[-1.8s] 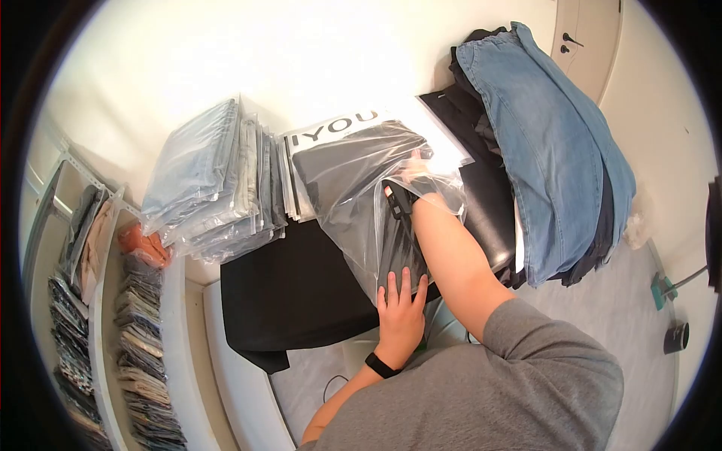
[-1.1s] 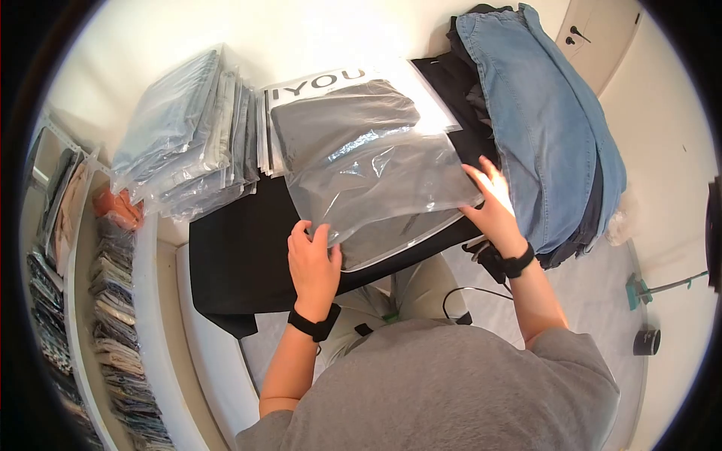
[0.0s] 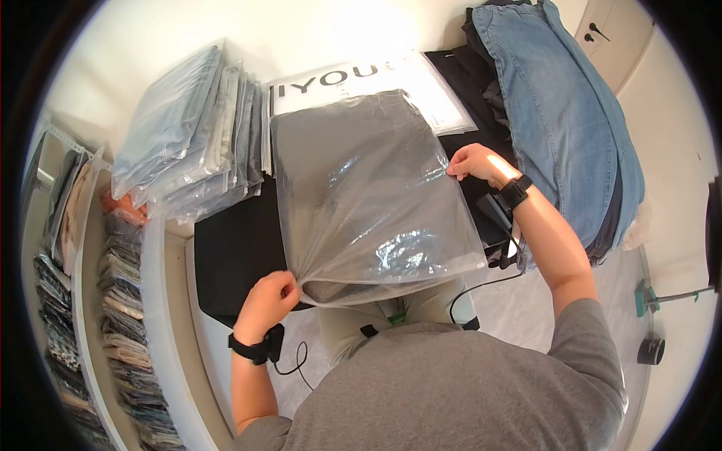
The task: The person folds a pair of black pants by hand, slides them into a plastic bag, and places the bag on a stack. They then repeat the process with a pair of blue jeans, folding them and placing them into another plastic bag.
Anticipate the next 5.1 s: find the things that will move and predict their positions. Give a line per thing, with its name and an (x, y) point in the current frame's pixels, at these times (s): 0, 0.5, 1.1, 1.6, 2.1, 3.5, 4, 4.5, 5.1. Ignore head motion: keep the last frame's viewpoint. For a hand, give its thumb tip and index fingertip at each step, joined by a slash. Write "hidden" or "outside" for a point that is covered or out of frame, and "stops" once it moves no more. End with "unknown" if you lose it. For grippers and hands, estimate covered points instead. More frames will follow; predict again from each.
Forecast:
folded black pants: (354, 141) (350, 142) (364, 167) (361, 182) (361, 202) (372, 192) (375, 212) (367, 196) (367, 205)
clear plastic zip bag: (370, 201) (371, 197) (377, 223) (377, 227) (379, 242) (388, 238) (387, 253) (376, 215) (367, 206)
left hand: (295, 293)/(291, 289) (294, 168)/(301, 185) (300, 215)/(306, 204) (317, 328)/(306, 331) (324, 336)/(320, 337) (314, 291)/(321, 267) (307, 306)/(313, 288) (277, 227)/(294, 254) (274, 190)/(281, 208)
right hand: (446, 171)/(450, 171) (408, 139)/(409, 143) (439, 185)/(434, 173) (465, 220)/(472, 198) (420, 323)/(406, 304) (473, 248)/(475, 212) (481, 228)/(476, 227) (466, 171)/(464, 188) (455, 152)/(448, 165)

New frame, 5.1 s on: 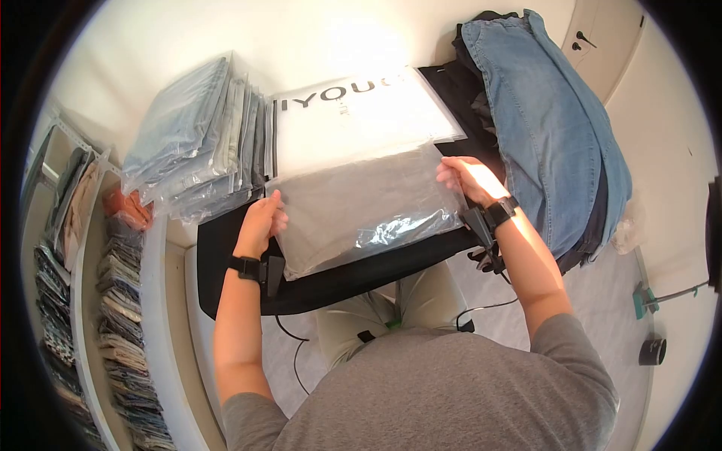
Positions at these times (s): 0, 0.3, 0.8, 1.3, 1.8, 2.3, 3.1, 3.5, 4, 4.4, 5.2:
clear plastic zip bag: (363, 209) (365, 210) (371, 210) (366, 203) (366, 203) (366, 203) (366, 203) (384, 204) (399, 201) (397, 200) (371, 209)
left hand: (277, 192)/(283, 209) (275, 256)/(285, 268) (284, 249)/(293, 268) (333, 248)/(325, 208) (345, 256)/(348, 211) (342, 251)/(348, 214) (339, 242)/(347, 200) (345, 205)/(362, 169) (423, 129)/(421, 128) (421, 134)/(416, 135) (278, 169)/(276, 160)
right hand: (445, 157)/(439, 170) (469, 196)/(464, 208) (470, 202)/(474, 220) (375, 235)/(363, 209) (405, 222)/(387, 198) (407, 220)/(390, 196) (425, 208)/(403, 190) (450, 136)/(446, 137) (430, 136)/(433, 139) (433, 136)/(434, 138) (439, 140)/(440, 138)

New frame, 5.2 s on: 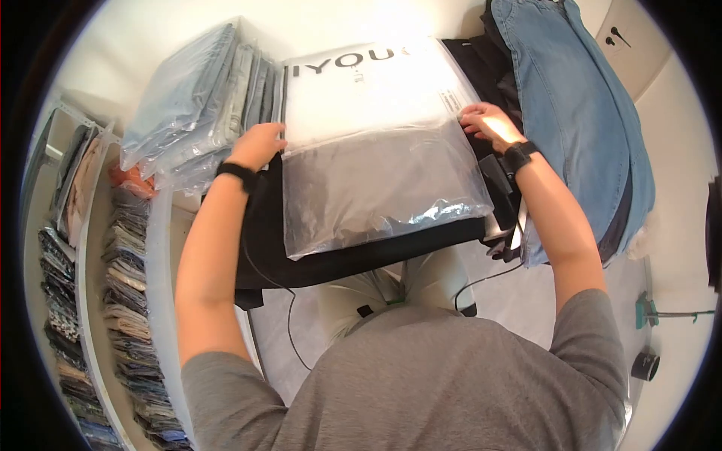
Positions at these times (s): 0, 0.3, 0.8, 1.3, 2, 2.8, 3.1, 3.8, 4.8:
folded black pants: (381, 189) (381, 189) (381, 179) (358, 193) (382, 201) (379, 205) (324, 167) (164, 77) (175, 75)
clear plastic zip bag: (381, 186) (379, 184) (379, 178) (353, 192) (380, 202) (374, 206) (313, 169) (162, 77) (175, 75)
left hand: (283, 139)/(282, 130) (319, 260)/(321, 220) (311, 240)/(313, 205) (246, 212)/(230, 170) (303, 223)/(296, 224) (304, 235)/(318, 223) (227, 239)/(237, 207) (152, 96)/(157, 98) (322, 164)/(324, 160)
right hand: (461, 118)/(462, 117) (466, 224)/(452, 196) (466, 217)/(462, 183) (446, 204)/(448, 181) (456, 184)/(454, 185) (476, 213)/(464, 193) (463, 127)/(443, 104) (357, 157)/(346, 154) (412, 172)/(400, 172)

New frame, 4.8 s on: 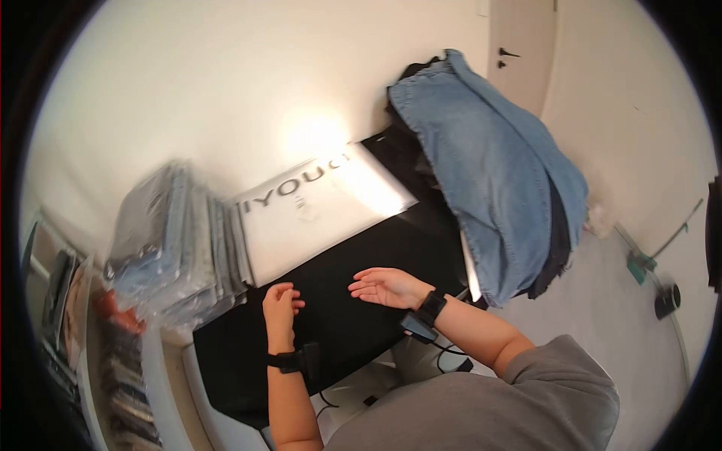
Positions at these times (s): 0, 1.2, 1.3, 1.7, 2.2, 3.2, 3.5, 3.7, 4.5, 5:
blue jeans: (502, 169) (514, 140) (516, 186) (503, 212) (509, 203) (610, 298) (612, 357) (615, 395) (627, 386) (636, 385)
left hand: (291, 290)/(291, 285) (300, 296)/(303, 293) (303, 295)/(307, 291) (374, 254)/(373, 251) (425, 207)/(415, 216) (602, 260)/(608, 239) (642, 316)/(639, 282) (637, 307)/(634, 282) (615, 298)/(632, 290) (619, 303)/(634, 282)
right hand: (365, 275)/(356, 278) (604, 173)/(570, 192) (610, 225)/(568, 252) (532, 271)/(505, 248) (448, 132)/(451, 123) unknown

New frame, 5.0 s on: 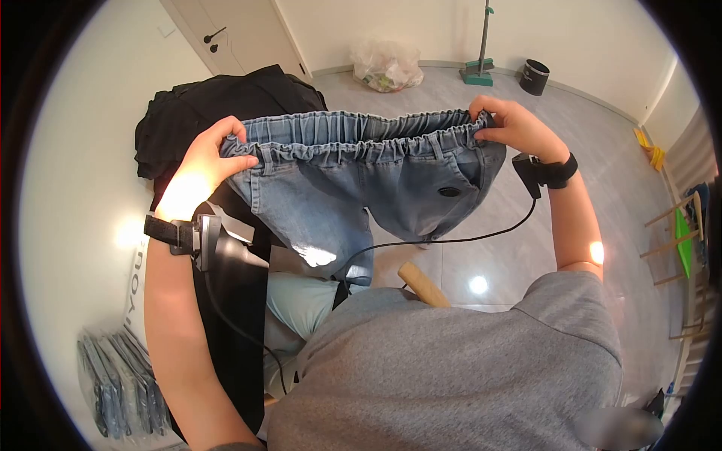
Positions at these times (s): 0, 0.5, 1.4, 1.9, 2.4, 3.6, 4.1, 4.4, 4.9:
blue jeans: (363, 186) (363, 178) (346, 193) (331, 184) (329, 156) (334, 184) (337, 201) (342, 191) (334, 197)
left hand: (248, 166)/(235, 146) (257, 148)/(246, 126) (282, 136)/(280, 109) (272, 132)/(264, 115) (233, 127)/(220, 122) (305, 168)/(300, 127) (315, 167)/(312, 150) (302, 155)/(294, 141) (240, 176)/(237, 151)
right hand: (484, 138)/(473, 120) (474, 101)/(471, 88) (300, 115)/(288, 99) (302, 109)/(289, 106) (391, 68)/(393, 65) (329, 136)/(326, 121) (344, 145)/(333, 121) (388, 185)/(383, 166) (379, 263)/(375, 256)

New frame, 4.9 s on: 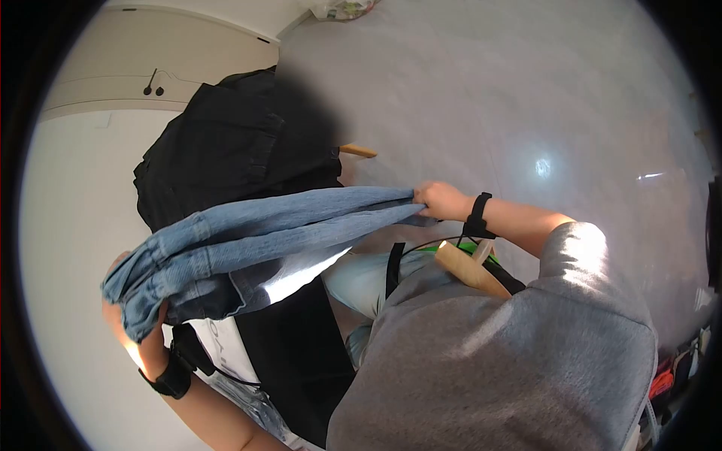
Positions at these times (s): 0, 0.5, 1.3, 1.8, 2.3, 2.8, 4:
blue jeans: (259, 237) (264, 286) (279, 365) (250, 368) (254, 365) (249, 356) (256, 365)
left hand: (157, 285)/(136, 267) (114, 339)/(108, 330) outside outside outside (320, 450)/outside (314, 450)/outside
right hand: (422, 222)/(415, 213) (422, 220)/(416, 209) (379, 174)/(367, 167) (119, 236)/(115, 238) (168, 232)/(153, 202) (155, 239)/(155, 226) (145, 211)/(148, 194)

